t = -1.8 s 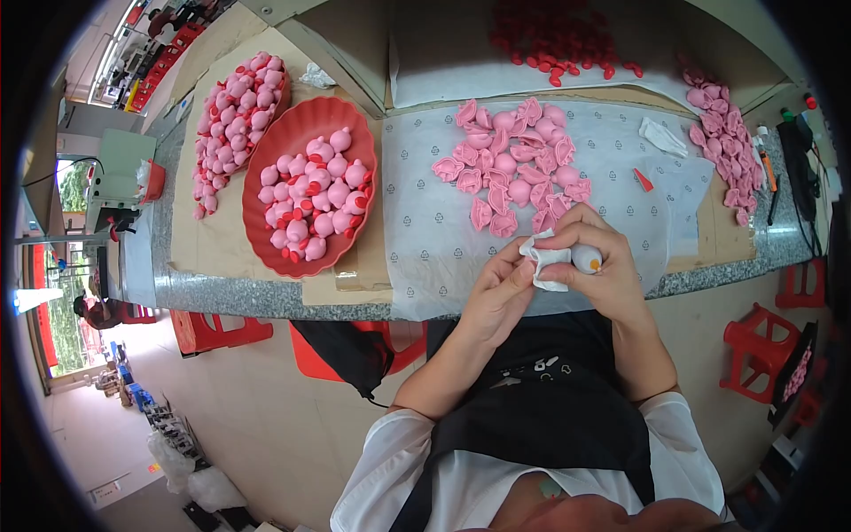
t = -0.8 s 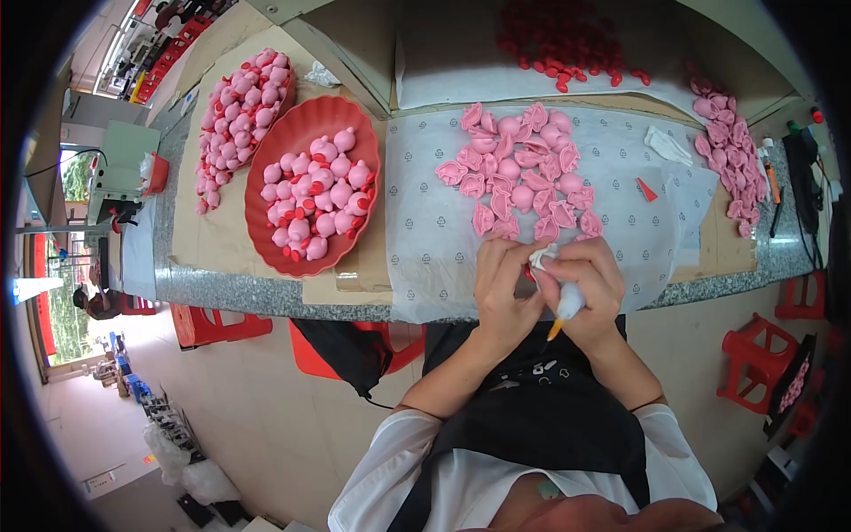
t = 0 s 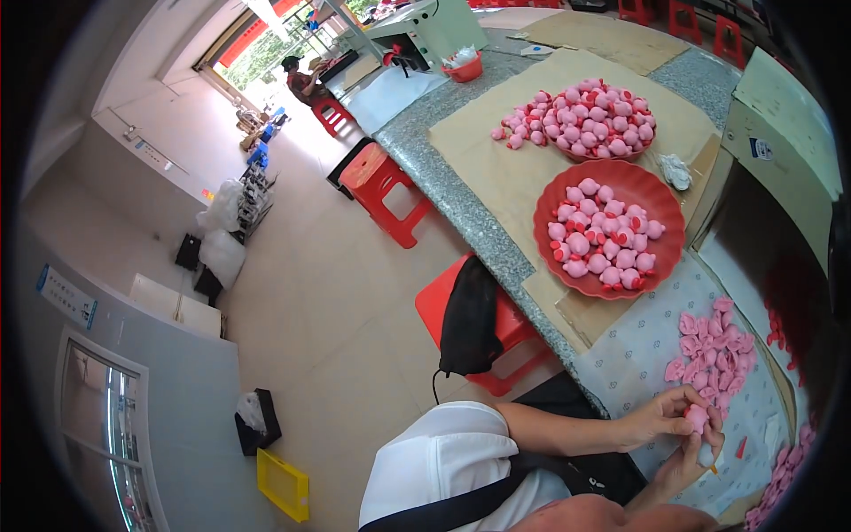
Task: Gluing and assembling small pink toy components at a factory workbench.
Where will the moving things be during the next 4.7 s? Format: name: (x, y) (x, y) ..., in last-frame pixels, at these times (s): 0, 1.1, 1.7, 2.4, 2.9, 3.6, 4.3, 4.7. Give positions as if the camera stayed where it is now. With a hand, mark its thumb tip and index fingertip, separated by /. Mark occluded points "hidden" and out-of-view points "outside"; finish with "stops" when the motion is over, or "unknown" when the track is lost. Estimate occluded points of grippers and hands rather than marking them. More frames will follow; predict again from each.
white glue bottle with orange nozzle: (706, 455) (688, 455) stops
round pink toy with red feet: (697, 419) (683, 422) (679, 420) (674, 438) (672, 438) (668, 442) (668, 449) (665, 449)
left hand: (691, 423)/(704, 407) (673, 426)/(682, 413) (674, 407)/(679, 401) (682, 423)/(695, 411) (680, 426)/(696, 414) (664, 438)/(690, 422) (663, 446)/(689, 425) (667, 438)/(690, 424)
right hand: (697, 436)/(705, 433) (670, 430)/(696, 419) (664, 436)/(697, 419) (667, 447)/(683, 425) (665, 447)/(682, 424) (666, 458)/(673, 430) (671, 458)/(673, 437) (659, 464)/(673, 439)

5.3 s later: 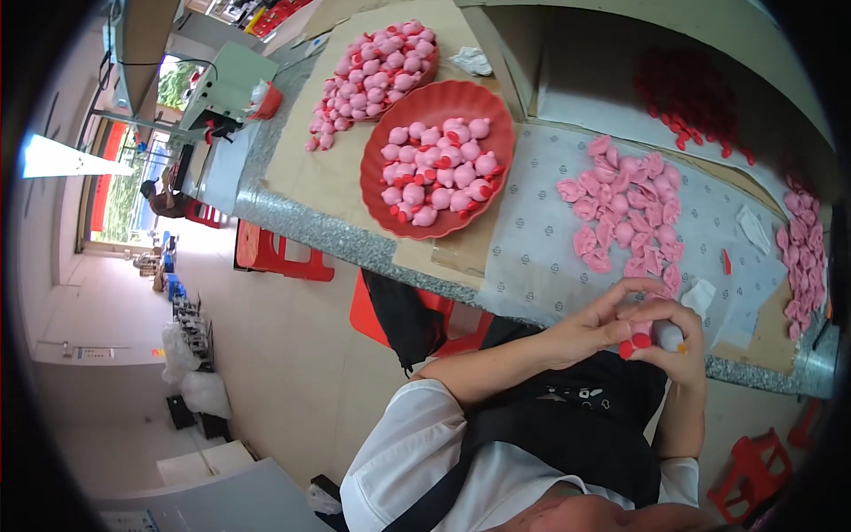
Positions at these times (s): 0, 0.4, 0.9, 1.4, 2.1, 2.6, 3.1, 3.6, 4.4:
white glue bottle with orange nozzle: (670, 338) (641, 335) (745, 303) (707, 142) (700, 302) (698, 313) (678, 317) (665, 335) (674, 325)
round pink toy with red feet: (637, 335) (585, 300) hidden hidden hidden hidden hidden hidden hidden
red toy feet piece: hidden hidden hidden hidden (685, 283) (673, 294) (656, 296) (645, 309) (653, 303)
pink toy half shell: hidden hidden hidden hidden hidden hidden (629, 289) (621, 305) (642, 298)
left hand: (632, 319)/(654, 282) (589, 305)/(606, 272) (599, 278)/(624, 257) (636, 284)/(654, 275) (297, 206)/(280, 192) (429, 231)/(417, 188) (623, 291)/(628, 270) (618, 306)/(626, 291) (637, 294)/(644, 280)
right hand: (629, 355)/(635, 323) (610, 334)/(623, 299) (728, 288)/(736, 267) (715, 158)/(722, 146) (677, 296)/(690, 280) (667, 305)/(673, 287) (650, 309)/(656, 287) (640, 322)/(646, 301) (645, 312)/(654, 288)

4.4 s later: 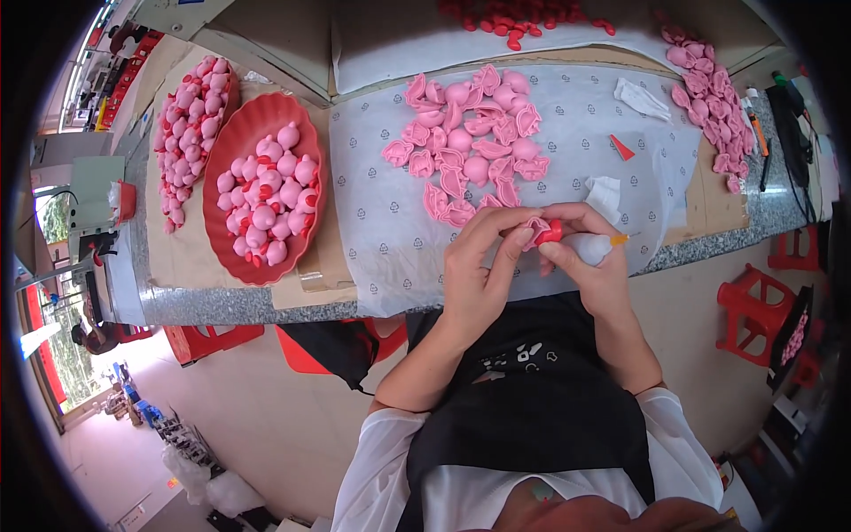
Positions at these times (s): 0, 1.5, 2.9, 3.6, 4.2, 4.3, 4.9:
white glue bottle with orange nozzle: (589, 246) (598, 238) (674, 246) (615, 320) (616, 323) (611, 322) (609, 320)
red toy feet piece: (551, 233) (562, 234) (531, 263) (540, 275) stops
pink toy half shell: (535, 233) (550, 213) (536, 242) (548, 254) stops
left hand: (526, 231)/(528, 212) (552, 217)/(528, 223) (501, 243)/(538, 213) (515, 256)/(554, 229) stops
right hand: (546, 246)/(546, 215) (550, 251)/(554, 224) (662, 272)/(675, 232) (573, 351)/(638, 314) (572, 354)/(636, 319) (570, 351)/(633, 316) (568, 348)/(628, 315)

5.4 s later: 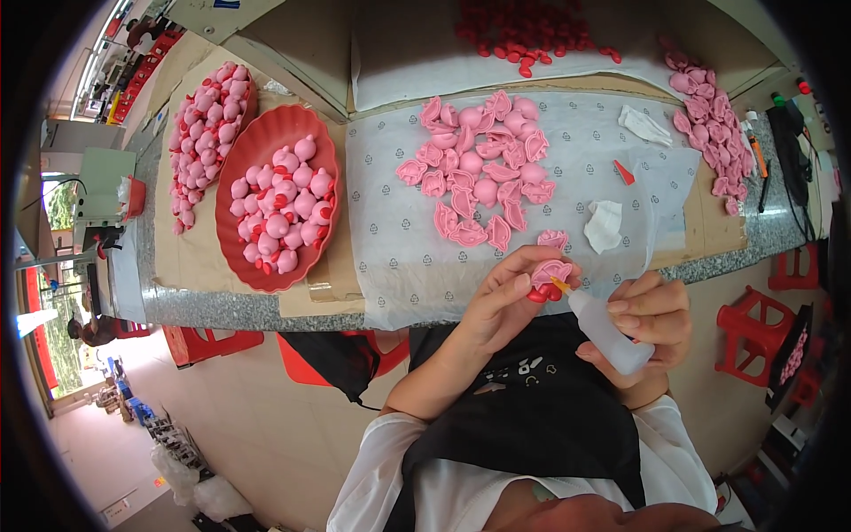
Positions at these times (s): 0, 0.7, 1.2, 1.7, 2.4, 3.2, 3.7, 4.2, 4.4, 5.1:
white glue bottle with orange nozzle: (608, 330) (618, 322) (626, 330) (625, 326) (604, 328) (613, 324) (610, 340) (605, 338) (598, 340) (591, 334)
red toy feet piece: (545, 293) (542, 288) (542, 287) (544, 285) (537, 280) (535, 279) (536, 278) (535, 278) (539, 281) (540, 285)
pink toy half shell: (551, 274) (543, 271) (542, 270) (541, 266) (531, 263) (529, 260) (531, 260) (530, 259) (535, 262) (538, 267)
left hand: (525, 280)/(557, 251) (517, 282)/(545, 244) (513, 279)/(542, 240) (514, 279)/(542, 242) (510, 279)/(532, 238) (505, 274)/(529, 231) (508, 274)/(530, 230) (506, 272)/(529, 231) (510, 275)/(537, 236) (514, 279)/(542, 239)
right hand: (567, 353)/(626, 324) (574, 340)/(633, 318) (585, 350)/(643, 328) (583, 344)/(640, 321) (562, 343)/(619, 325) (576, 342)/(628, 318) (574, 362)/(628, 335) (568, 359)/(621, 332) (563, 362)/(616, 335) (552, 358)/(609, 330)

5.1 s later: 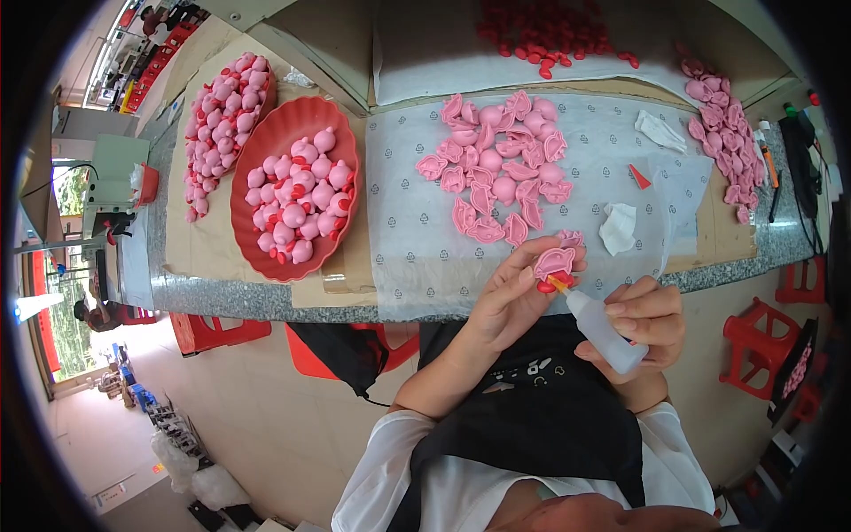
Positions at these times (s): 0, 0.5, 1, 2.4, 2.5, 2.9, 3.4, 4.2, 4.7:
white glue bottle with orange nozzle: (604, 330) (606, 326) (719, 112) (654, 148) (659, 178) (641, 218) (625, 273) (605, 287) (604, 264)
red toy feet piece: (555, 282) (557, 276) (491, 266) (509, 244) (515, 235) (521, 241) (539, 265) (541, 291) (548, 294)
pink toy half shell: (553, 263) (554, 257) (485, 248) (509, 225) (515, 215) (524, 223) (538, 247) (541, 269) (552, 274)
pink toy half shell: hidden hidden hidden (629, 140) (622, 163) (604, 202) (569, 254) (552, 272) (561, 276)
left hand: (529, 274)/(558, 236) (531, 269)/(555, 230) (457, 264)/(485, 225) (474, 231)/(504, 194) (481, 225)/(507, 191) (493, 236)/(521, 202) (511, 252)/(539, 222) (531, 280)/(540, 232) (536, 287)/(541, 231)
right hand: (563, 354)/(621, 326) (566, 347)/(626, 320) (706, 119)/(710, 103) (639, 158)/(633, 129) (634, 181)/(626, 145) (610, 220)/(607, 185) (572, 279)/(578, 236) (559, 296)/(560, 260) (568, 300)/(557, 261)

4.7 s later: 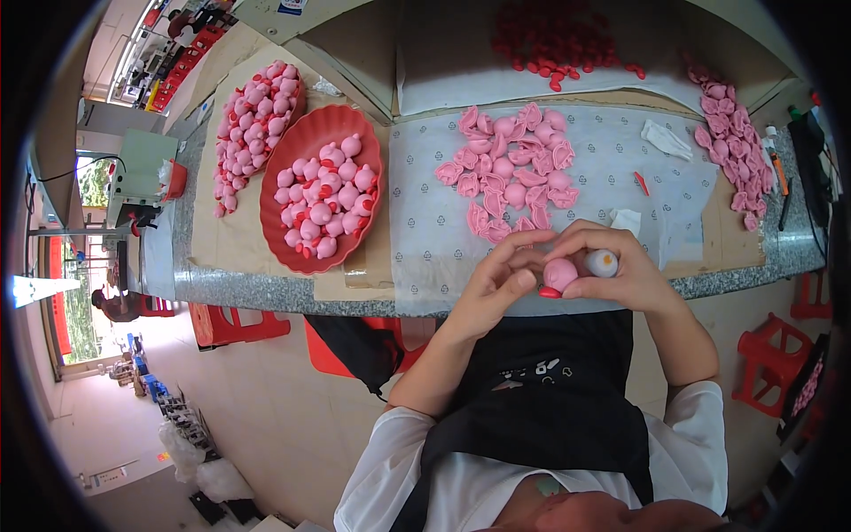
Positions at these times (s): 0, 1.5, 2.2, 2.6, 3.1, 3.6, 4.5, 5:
white glue bottle with orange nozzle: (602, 263) (571, 294) (589, 285) (605, 282) (629, 261) (582, 267) (559, 252) (631, 251)
small white tissue: (626, 221) (626, 221) (626, 221) (626, 221) (590, 241) (542, 267) (505, 240) (594, 243)
red toy feet piece: (549, 291) hidden hidden hidden (520, 268) (499, 262) (464, 252) (486, 246)
pink toy half shell: (553, 273) (525, 278) (524, 276) (539, 276) (512, 252) (500, 246) (480, 237) (502, 236)
pink toy half shell: (562, 274) (529, 284) (526, 283) (540, 283) (518, 251) (505, 247) (482, 242) (507, 240)
left hand: (538, 284)/(545, 233) (518, 292)/(519, 273) (507, 291)/(508, 274) (548, 300)/(537, 260) (495, 251)/(523, 236) (525, 257)/(543, 245) (497, 248)/(475, 224) (523, 259)/(501, 225)
right hand: (568, 296)/(558, 260) (528, 300)/(538, 267) (539, 290)/(548, 282) (562, 289)/(566, 270) (591, 255)/(597, 236) (545, 267)/(548, 255) (516, 248)/(529, 232) (597, 244)/(608, 231)

